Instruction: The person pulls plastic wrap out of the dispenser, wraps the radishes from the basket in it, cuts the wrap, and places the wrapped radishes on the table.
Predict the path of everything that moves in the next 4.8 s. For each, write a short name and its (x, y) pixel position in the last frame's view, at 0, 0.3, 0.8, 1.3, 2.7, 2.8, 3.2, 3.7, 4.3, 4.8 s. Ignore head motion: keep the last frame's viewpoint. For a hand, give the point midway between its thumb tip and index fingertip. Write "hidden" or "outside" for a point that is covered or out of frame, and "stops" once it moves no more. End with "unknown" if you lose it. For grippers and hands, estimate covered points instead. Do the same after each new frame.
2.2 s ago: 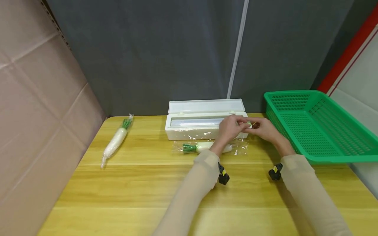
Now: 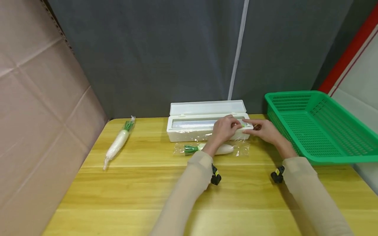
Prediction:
small green cutter slider: (243, 127) (239, 126) (234, 126) (226, 126) (214, 126) (213, 126) (210, 127) (205, 127) (198, 127) (194, 128)
left hand: (242, 126) (238, 126) (233, 126) (226, 126) (213, 127) (212, 127) (209, 127) (204, 127) (196, 128) (192, 128)

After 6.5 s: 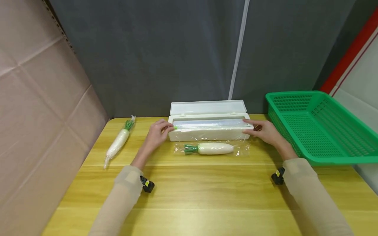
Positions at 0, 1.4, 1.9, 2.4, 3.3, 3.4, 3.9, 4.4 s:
right hand: (245, 126) (245, 126) (245, 128) (246, 131) (248, 134) stops

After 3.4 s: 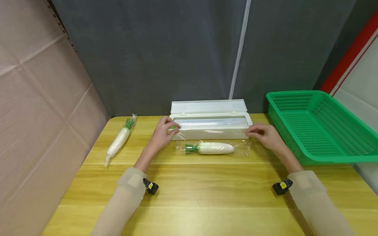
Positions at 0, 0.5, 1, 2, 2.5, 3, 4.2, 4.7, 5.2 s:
left hand: (179, 130) (179, 130) (177, 131) (177, 133) (179, 140) (182, 150) (185, 158) (187, 157) (193, 149)
right hand: (249, 134) (249, 134) (246, 134) (245, 135) (247, 135) (247, 139) (243, 145) (240, 147) (235, 142)

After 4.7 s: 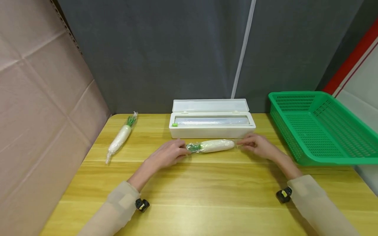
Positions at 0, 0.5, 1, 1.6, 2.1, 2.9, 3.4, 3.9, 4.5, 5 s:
white radish with green top: (211, 146) (211, 147) (211, 147) (211, 146) (211, 144) (214, 142) (218, 143) (216, 141) (212, 136) (211, 133)
sheet of clear plastic wrap: (212, 146) (212, 147) (212, 147) (211, 146) (213, 143) (214, 142) (218, 142) (216, 141) (212, 136) (211, 133)
left hand: (188, 156) (194, 147) (191, 149) (188, 148) (186, 143) (188, 142) (191, 142) (186, 143) (180, 136) (181, 131)
right hand: (242, 146) (236, 142) (237, 150) (238, 146) (241, 137) (246, 138) (247, 140) (247, 137) (246, 137) (242, 137)

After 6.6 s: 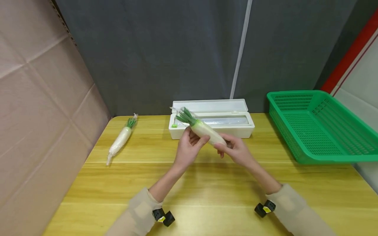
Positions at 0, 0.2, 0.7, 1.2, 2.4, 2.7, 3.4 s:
white radish with green top: (203, 130) (201, 131) (193, 124) (180, 119) (159, 121) (154, 124) hidden
sheet of clear plastic wrap: (203, 130) (201, 131) (193, 124) (180, 119) (159, 121) (154, 124) hidden
left hand: (204, 130) (204, 131) (195, 123) (181, 116) (160, 119) (155, 122) unknown
right hand: (214, 143) (211, 143) (207, 143) (206, 141) (220, 137) (222, 138) unknown

